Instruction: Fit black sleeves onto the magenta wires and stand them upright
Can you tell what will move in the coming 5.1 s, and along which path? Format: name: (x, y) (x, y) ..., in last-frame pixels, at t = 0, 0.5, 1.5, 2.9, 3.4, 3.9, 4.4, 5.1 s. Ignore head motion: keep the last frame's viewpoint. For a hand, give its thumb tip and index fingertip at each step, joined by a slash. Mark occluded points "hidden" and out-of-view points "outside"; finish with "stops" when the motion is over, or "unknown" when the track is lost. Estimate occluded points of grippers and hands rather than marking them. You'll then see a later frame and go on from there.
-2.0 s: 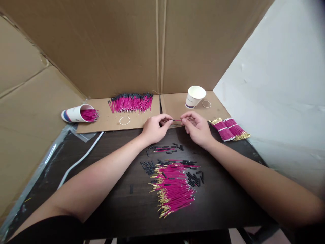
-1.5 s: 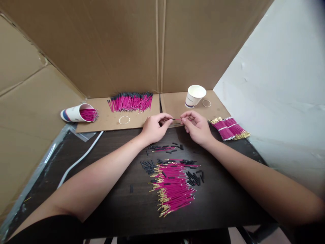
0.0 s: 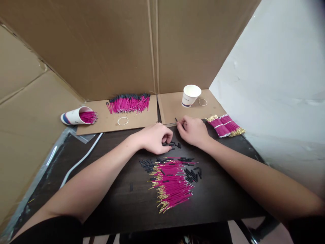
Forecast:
magenta wire with gold tip: hidden hidden hidden (170, 130) (172, 133) (182, 122) stops
magenta wire with gold tip: (166, 146) (166, 146) (166, 146) (166, 146) (166, 146) (171, 143) (172, 143) (169, 156)
left hand: (169, 148)/(166, 145) (166, 148)/(166, 147) (168, 148)/(169, 148) (175, 126)/(172, 129) (173, 130)/(172, 131) (164, 142)/(164, 142) (166, 145)/(166, 145) (174, 143)/(176, 140)
right hand: (179, 124)/(182, 127) (178, 125)/(181, 126) (178, 125)/(180, 127) (175, 125)/(176, 126) (177, 122)/(180, 124) (187, 111)/(190, 114) stops

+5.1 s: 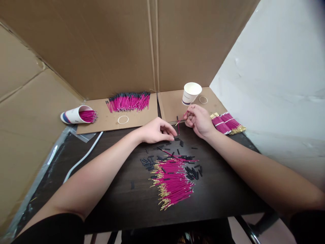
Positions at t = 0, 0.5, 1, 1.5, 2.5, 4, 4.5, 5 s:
magenta wire with gold tip: (181, 121) (181, 121) (181, 121) (180, 117) (178, 112) (175, 113) stops
short black sleeve: (176, 139) (175, 133) (173, 125) (173, 121) (169, 115) stops
left hand: (175, 141)/(176, 138) (174, 139)/(175, 132) (172, 123)/(173, 122) (172, 120)/(172, 120) (168, 115)/(168, 114) stops
right hand: (186, 109)/(190, 111) (187, 109)/(191, 112) (187, 107)/(192, 111) (187, 106)/(192, 109) (188, 106)/(191, 109) (181, 111)/(184, 112) stops

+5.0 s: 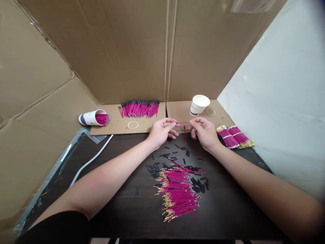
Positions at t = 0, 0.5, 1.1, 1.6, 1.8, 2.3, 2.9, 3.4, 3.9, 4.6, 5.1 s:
right hand: (189, 120)/(192, 124) (190, 120)/(192, 123) (189, 121)/(191, 124) (188, 121)/(191, 124) (189, 121)/(191, 124) (188, 121)/(191, 124) (183, 127)/(185, 128) (181, 129)/(182, 131) stops

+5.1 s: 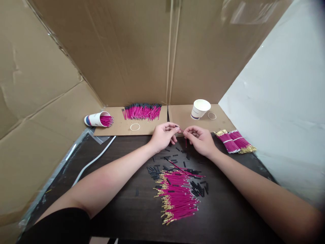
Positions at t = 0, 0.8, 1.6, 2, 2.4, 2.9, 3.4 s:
magenta wire with gold tip: (182, 131) (182, 130) (183, 130) (182, 130) (182, 130) (185, 129) (190, 134)
short black sleeve: (178, 127) (178, 126) (178, 125) (177, 125) (177, 125) (181, 125) (188, 130)
left hand: (179, 128)/(178, 128) (180, 128)/(179, 128) (180, 128)/(179, 127) (180, 127)/(179, 128) (181, 127)/(179, 128) (181, 130)/(179, 129) (182, 137)/(181, 136)
right hand: (183, 132)/(184, 135) (183, 132)/(184, 135) (183, 131)/(184, 135) (183, 132)/(184, 135) (183, 132)/(185, 134) (187, 131)/(188, 134) (190, 138)/(194, 141)

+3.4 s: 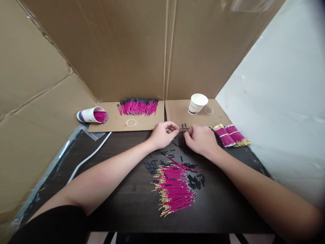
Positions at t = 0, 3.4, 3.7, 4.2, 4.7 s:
magenta wire with gold tip: (173, 160) (173, 160) (173, 160) (172, 161) (180, 139)
left hand: (179, 132)/(178, 131) (175, 125)/(176, 130) (175, 130)/(176, 130) (177, 140)/(179, 137) (178, 127)/(178, 135)

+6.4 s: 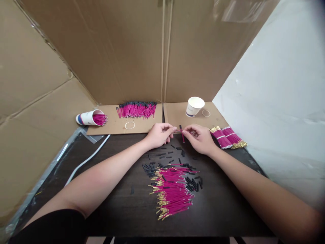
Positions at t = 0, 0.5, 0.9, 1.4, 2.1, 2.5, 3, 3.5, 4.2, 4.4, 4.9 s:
magenta wire with gold tip: (179, 131) (180, 130) (180, 130) (180, 131) (184, 127) (187, 129) (184, 132) (184, 134) stops
short black sleeve: (176, 130) (176, 130) (176, 130) (177, 130) (179, 124) (185, 125) (181, 127) stops
left hand: (177, 128)/(175, 134) (177, 129)/(176, 133) (177, 128)/(175, 133) (176, 129)/(174, 134) (174, 128)/(174, 130) (175, 136)/(176, 135) (172, 144)/(177, 140) (169, 146)/(178, 142) (171, 146)/(178, 143) stops
right hand: (183, 131)/(184, 134) (183, 131)/(184, 134) (183, 130)/(184, 134) (183, 130)/(184, 134) (187, 127)/(188, 131) (189, 130)/(192, 135) (185, 133)/(187, 137) (188, 143)/(190, 142) (186, 142)/(189, 142) stops

